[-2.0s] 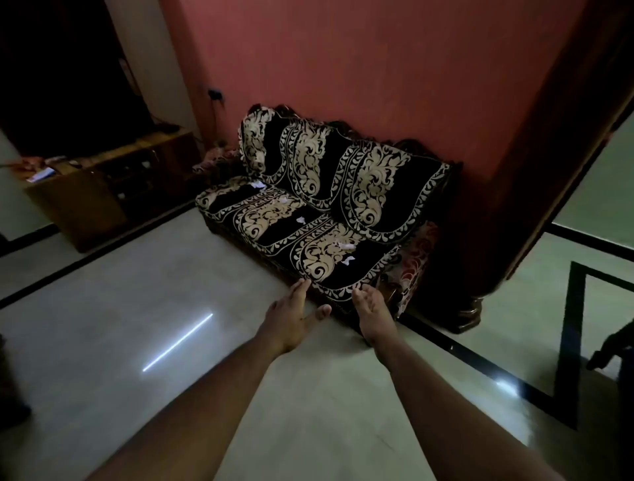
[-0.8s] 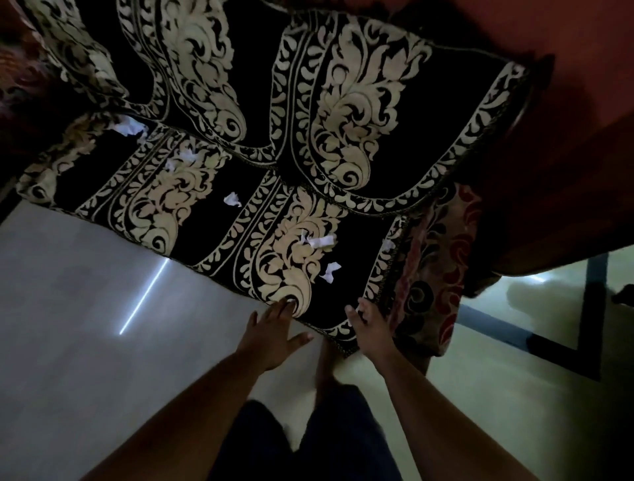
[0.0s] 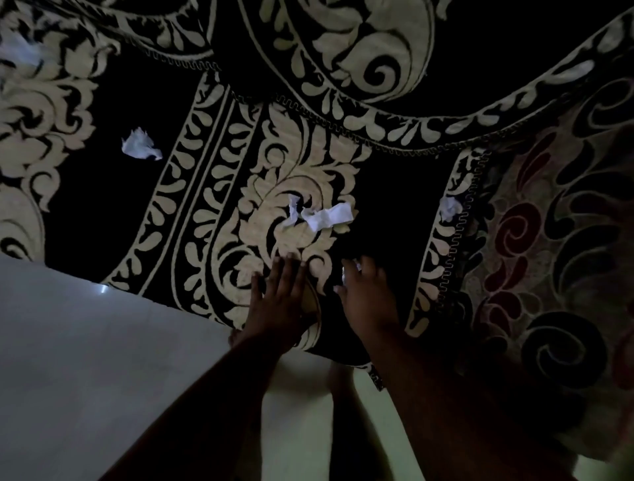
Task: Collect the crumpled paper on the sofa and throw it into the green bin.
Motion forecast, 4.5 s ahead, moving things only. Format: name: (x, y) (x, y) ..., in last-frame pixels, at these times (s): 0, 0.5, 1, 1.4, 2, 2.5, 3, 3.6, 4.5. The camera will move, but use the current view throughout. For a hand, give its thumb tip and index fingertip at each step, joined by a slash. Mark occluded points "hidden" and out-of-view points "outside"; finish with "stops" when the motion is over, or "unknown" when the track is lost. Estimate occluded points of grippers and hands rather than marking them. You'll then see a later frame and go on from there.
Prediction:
crumpled white paper scraps: (350, 268) (414, 230) (422, 213) (329, 217) (317, 232) (282, 225) (234, 229) (117, 144) hidden
left hand: (318, 312)/(300, 262) (332, 313)/(310, 260) (335, 313)/(311, 263) (308, 302)/(283, 249) (279, 280)/(246, 231) (232, 271)/(201, 226) (178, 271)/(147, 227) (109, 250)/(85, 206) (103, 197)/(68, 168)
right hand: (336, 288)/(347, 261) (416, 230)/(410, 216) (429, 221)/(427, 207) (350, 228)/(343, 210) (327, 241)/(316, 224) (288, 232)/(284, 210) (245, 241)/(231, 229) (156, 186)/(130, 161) (121, 156)/(136, 149)

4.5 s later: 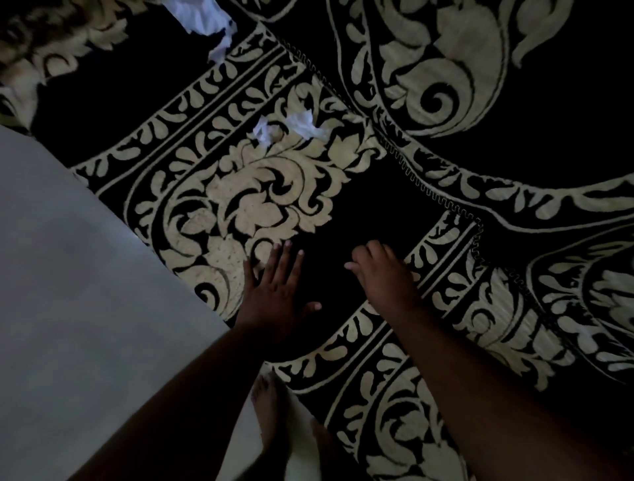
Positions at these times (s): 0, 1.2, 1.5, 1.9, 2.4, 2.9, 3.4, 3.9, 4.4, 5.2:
crumpled white paper scraps: hidden (304, 142) (257, 126) (261, 128) (240, 86) (218, 43) (219, 49) (199, 18) (171, 45) hidden
left hand: (321, 300)/(296, 250) (240, 182)/(220, 137) (216, 154)/(196, 111) (211, 156)/(187, 108) (174, 112)/(150, 67) (157, 99)/(144, 66) (162, 99)/(148, 58) (164, 86)/(145, 48) (147, 50)/(151, 45) unknown
right hand: (349, 263)/(361, 258) (310, 144)/(304, 133) (254, 133)/(261, 115) (263, 145)/(258, 132) (231, 90)/(221, 77) (201, 46)/(224, 34) (225, 47)/(231, 51) (185, 35)/(196, 7) (170, 47)/(171, 34) unknown

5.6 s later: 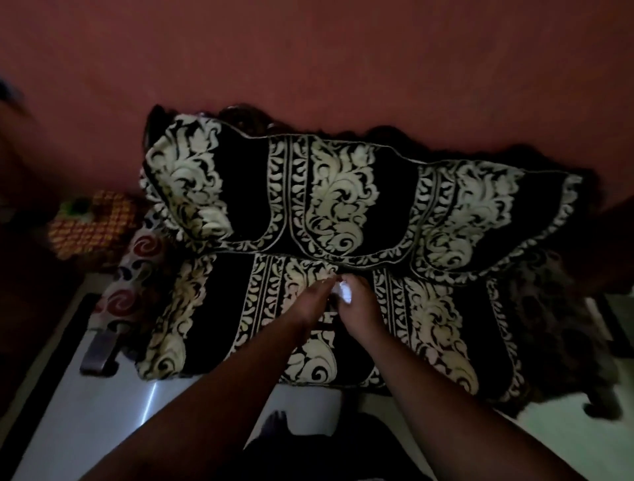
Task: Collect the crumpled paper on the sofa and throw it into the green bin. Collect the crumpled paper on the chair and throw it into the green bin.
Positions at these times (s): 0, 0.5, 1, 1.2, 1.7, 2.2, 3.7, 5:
crumpled white paper scraps: (343, 291) (558, 404) outside outside outside outside outside hidden
left hand: (332, 279)/(348, 287) (592, 400)/(567, 410) outside outside outside outside outside unknown
right hand: (339, 298)/(335, 282) (532, 411)/(564, 376) outside outside outside outside outside unknown

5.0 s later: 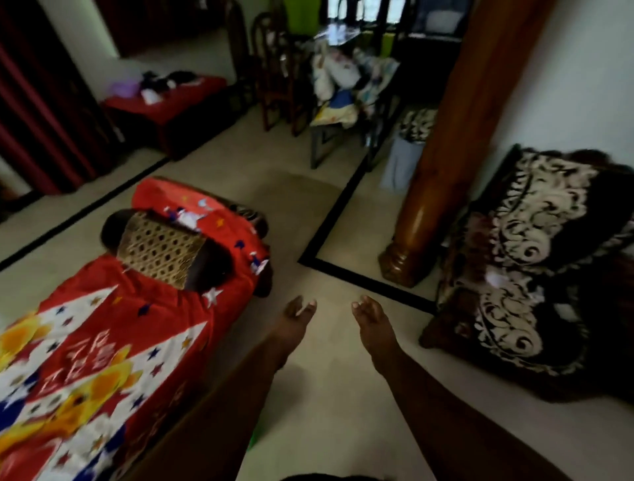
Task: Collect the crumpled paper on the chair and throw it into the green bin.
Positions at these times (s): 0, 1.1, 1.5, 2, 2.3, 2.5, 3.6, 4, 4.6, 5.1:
crumpled white paper scraps: (566, 311) (566, 311) (566, 311) (566, 311) (566, 311) (566, 311) (563, 308) (548, 319) (536, 299) (526, 293)
left hand: (314, 304)/(304, 304) (587, 272)/(547, 267) (578, 280)/(544, 278) (611, 313)/(584, 300) (605, 311)/(575, 300) (591, 300)/(564, 291) (553, 299)/(524, 298) (535, 313)/(521, 298) (516, 321)/(507, 301) (512, 318)/(502, 298)
right hand: (353, 306)/(360, 298) (606, 302)/(612, 304) (625, 297)/(628, 302) outside (620, 321)/(619, 327) (603, 305)/(603, 311) (559, 304)/(563, 301) (556, 311)/(554, 315) (536, 292)/(543, 292) (533, 289)/(528, 284)

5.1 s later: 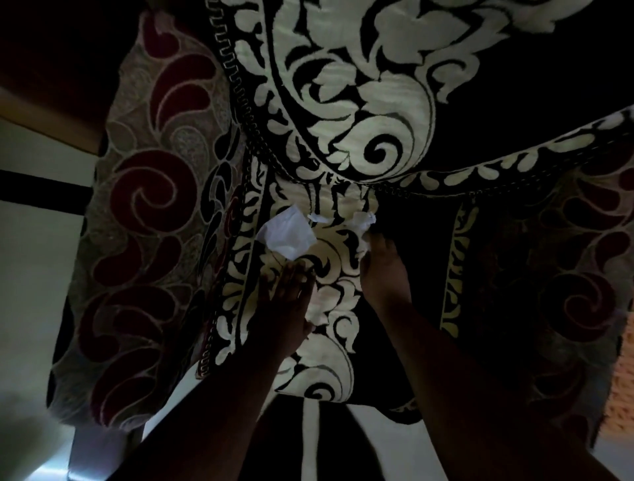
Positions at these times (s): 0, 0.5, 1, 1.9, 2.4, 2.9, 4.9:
crumpled white paper scraps: (365, 246) hidden hidden hidden (308, 251) hidden hidden
left hand: (311, 333)/(306, 278) (310, 321)/(290, 268) (309, 321)/(281, 271) (301, 324)/(270, 269) (296, 333)/(272, 277) (294, 358)/(260, 295) unknown
right hand: (368, 257)/(365, 238) (342, 238)/(351, 227) (323, 221)/(329, 195) (264, 253)/(263, 219) (309, 261)/(297, 249) (298, 269)/(319, 279) unknown

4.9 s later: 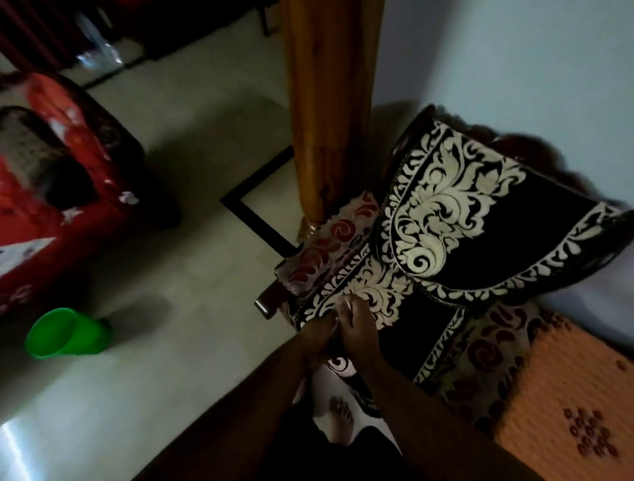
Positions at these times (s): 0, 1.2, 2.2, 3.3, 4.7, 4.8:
crumpled white paper scraps: (346, 305) outside outside (3, 329) outside hidden
left hand: (342, 314)/(352, 322) outside outside (16, 334)/(18, 335) outside outside
right hand: (341, 298)/(339, 305) outside outside (22, 334)/(22, 331) outside outside

